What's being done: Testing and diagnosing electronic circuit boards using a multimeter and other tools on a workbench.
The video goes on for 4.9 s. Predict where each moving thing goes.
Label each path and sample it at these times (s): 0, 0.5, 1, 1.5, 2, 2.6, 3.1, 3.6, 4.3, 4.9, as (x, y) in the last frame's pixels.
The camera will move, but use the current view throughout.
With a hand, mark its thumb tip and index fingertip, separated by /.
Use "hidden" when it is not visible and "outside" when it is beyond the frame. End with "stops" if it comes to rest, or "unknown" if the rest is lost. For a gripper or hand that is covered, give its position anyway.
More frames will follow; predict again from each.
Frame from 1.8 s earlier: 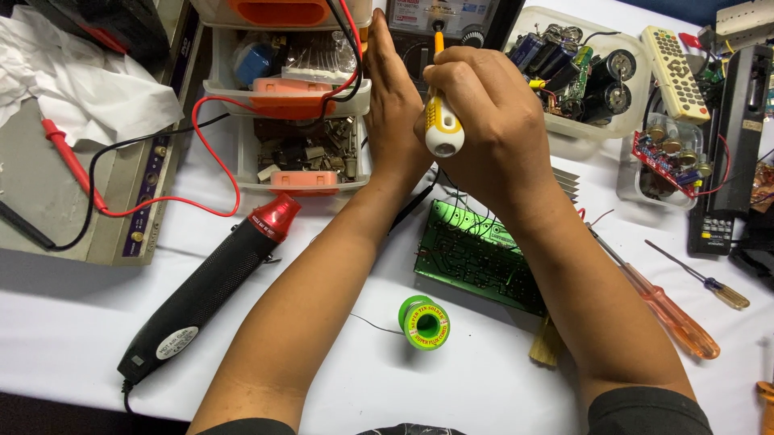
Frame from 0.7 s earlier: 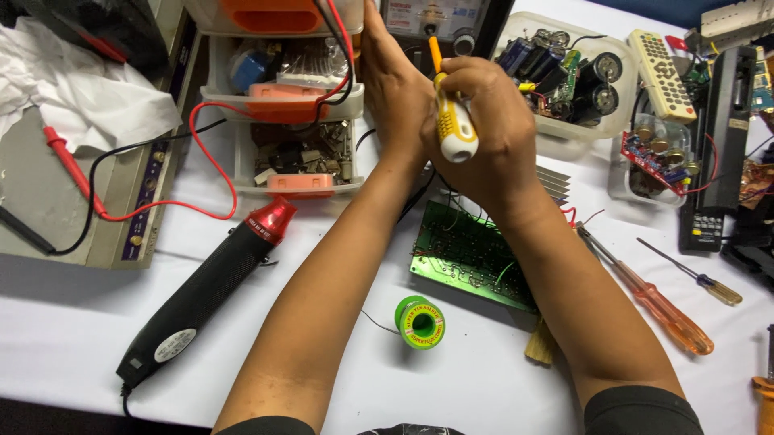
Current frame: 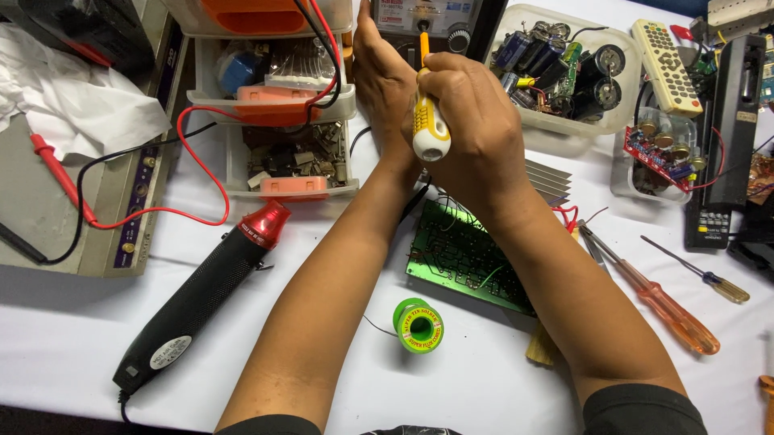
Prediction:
yellow and white screwdriver: (429, 109) (426, 107) (425, 107) (424, 108) (423, 109) (421, 108) (478, 121) (601, 208) (664, 253) (689, 282)
left hand: (407, 58)/(364, 8) (411, 61)/(365, 11) (415, 59)/(364, 12) (416, 54)/(365, 13) (417, 59)/(364, 14) (418, 57)/(364, 13) (445, 71)/(363, 13) (466, 60)/(355, 6) (414, 224)/(424, 207) (410, 247)/(424, 229)
right hand: (413, 99)/(427, 88) (416, 97)/(425, 87) (415, 100)/(423, 86) (418, 102)/(420, 87) (417, 103)/(420, 87) (418, 103)/(420, 87) (466, 96)/(472, 77) unknown

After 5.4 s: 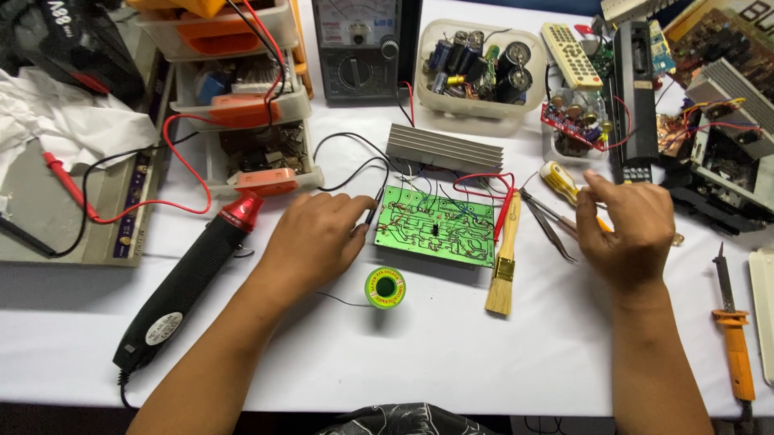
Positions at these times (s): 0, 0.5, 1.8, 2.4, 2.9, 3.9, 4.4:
red multimeter probe: (503, 215) (503, 215) (481, 189) (398, 216) (393, 227) stops
black multimeter probe: (373, 210) (368, 223) (306, 218) (326, 223) (320, 236) stops
left hand: (363, 233)/(371, 209) (366, 255)/(373, 224) (322, 200)/(340, 179) (347, 211)/(372, 191) (349, 216)/(374, 211) stops
right hand: (589, 188)/(587, 177) (584, 202)/(569, 191) (491, 200)/(491, 189) (420, 224)/(414, 208) (411, 234)/(408, 220) stops

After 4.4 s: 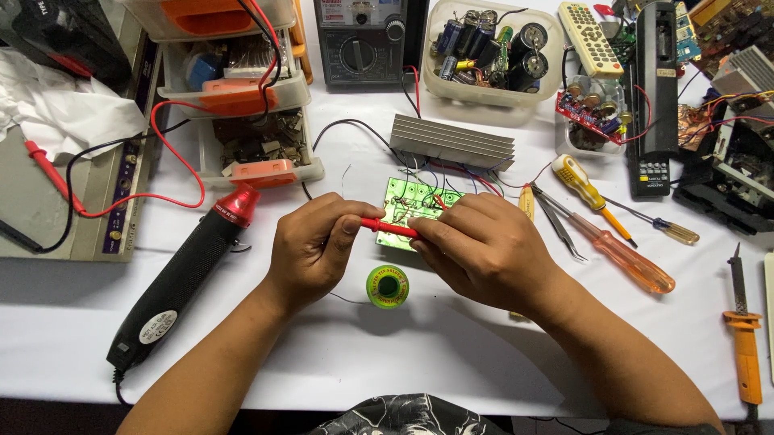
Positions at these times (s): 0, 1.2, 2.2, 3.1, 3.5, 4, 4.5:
red multimeter probe: (397, 230) (397, 229) (396, 232) (396, 230) (396, 229) (397, 215) (721, 181)
black multimeter probe: (324, 239) (320, 248) hidden hidden hidden (338, 225) (356, 251)
left hand: (355, 220)/(379, 215) (350, 224)/(376, 216) (348, 228)/(372, 220) (346, 226)/(371, 220) (347, 225)/(372, 220) (348, 235)/(367, 200) (379, 243)/(399, 224)
right hand: (416, 237)/(416, 225) (430, 182)/(434, 170) (398, 44)/(400, 27) (399, 43)/(397, 26) (395, 42)/(395, 24) (419, 242)/(392, 181) (724, 176)/(707, 155)

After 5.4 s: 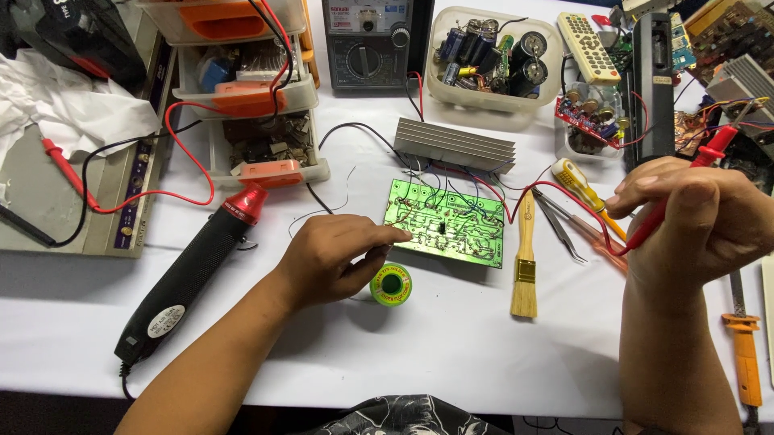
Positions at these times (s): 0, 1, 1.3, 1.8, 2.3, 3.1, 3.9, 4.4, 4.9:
red multimeter probe: (677, 187) (675, 190) (672, 192) (626, 191) (623, 193) (613, 191) (422, 258) (423, 264) (423, 265)
left hand: (383, 246)/(405, 238) (384, 246)/(405, 239) (383, 245)/(406, 239) (384, 245)/(404, 239) (384, 246)/(404, 239) (387, 245)/(407, 231) (395, 259)/(418, 241) (397, 259)/(418, 253) (398, 258)/(420, 253)
right hand: (701, 177)/(655, 194) (697, 181)/(650, 195) (695, 180)/(647, 198) (629, 179)/(592, 202) (620, 179)/(587, 200) (598, 190)/(576, 201) (440, 264)/(423, 269) (431, 272)/(426, 279) (430, 272)/(426, 280)

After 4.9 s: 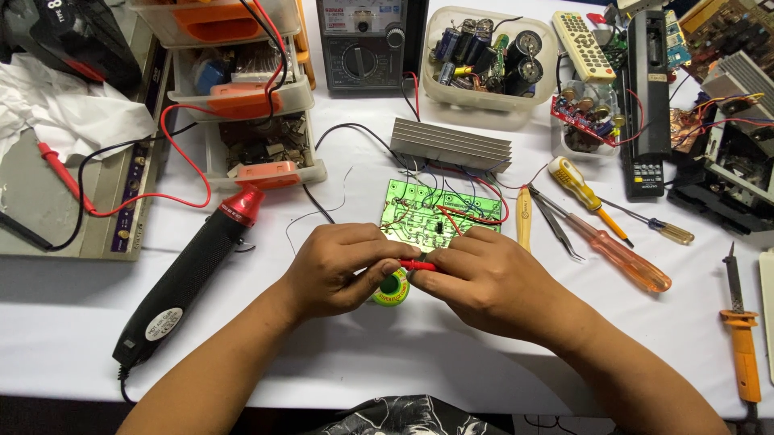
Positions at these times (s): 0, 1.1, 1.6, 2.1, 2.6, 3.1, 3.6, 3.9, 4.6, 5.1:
red multimeter probe: (420, 265) (421, 264) (465, 216) (483, 210) (485, 210) (489, 209) (561, 197) (686, 151) (702, 196) (572, 160)
black multimeter probe: hidden hidden (345, 207) (362, 222) (363, 223) (363, 218) (327, 197) (310, 175) (340, 143) (435, 142)
left hand: (395, 258)/(417, 252) (395, 259)/(417, 252) (353, 218)/(367, 170) (369, 230)/(385, 193) (370, 230)/(386, 196) (368, 230)/(370, 207) (323, 213)/(345, 203) (322, 188)/(302, 164) (348, 147)/(354, 143) (450, 144)/(454, 113)
right hand: (427, 272)/(423, 279) (428, 272)/(424, 279) (445, 251)/(437, 236) (463, 243)/(455, 224) (462, 241)/(459, 229) (465, 239)/(459, 224) (557, 199)/(538, 178) (675, 148)/(679, 137) (752, 164)/(728, 154) (605, 118)/(576, 135)

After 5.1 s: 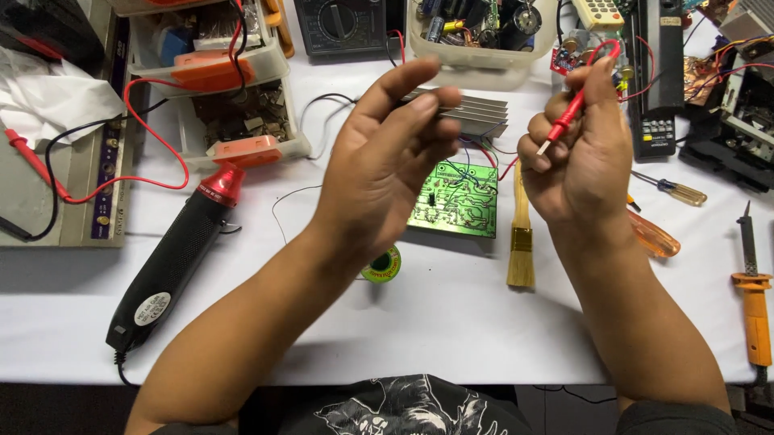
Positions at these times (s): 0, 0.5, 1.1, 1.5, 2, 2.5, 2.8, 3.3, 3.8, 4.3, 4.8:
red multimeter probe: (568, 116) (537, 103) (489, 126) (479, 130) (478, 146) (481, 144) (482, 141) (464, 145) (455, 151) stops
black multimeter probe: (411, 103) (460, 45) (339, 109) (342, 126) (345, 131) stops
left hand: (426, 104)/(431, 68) (501, 63)/outside (348, 126)/(359, 111) (363, 140)/(364, 130) (363, 139)/(362, 138) stops
right hand: (605, 64)/(572, 87) (517, 101)/(513, 101) (486, 122)/(482, 119) (475, 129)/(471, 129) (469, 148)/(464, 146) (474, 146)/(469, 143) (476, 137)/(469, 140) (455, 144)/(454, 149) (443, 152)/(443, 154) (437, 154)/(441, 154) (435, 153)/(438, 152)

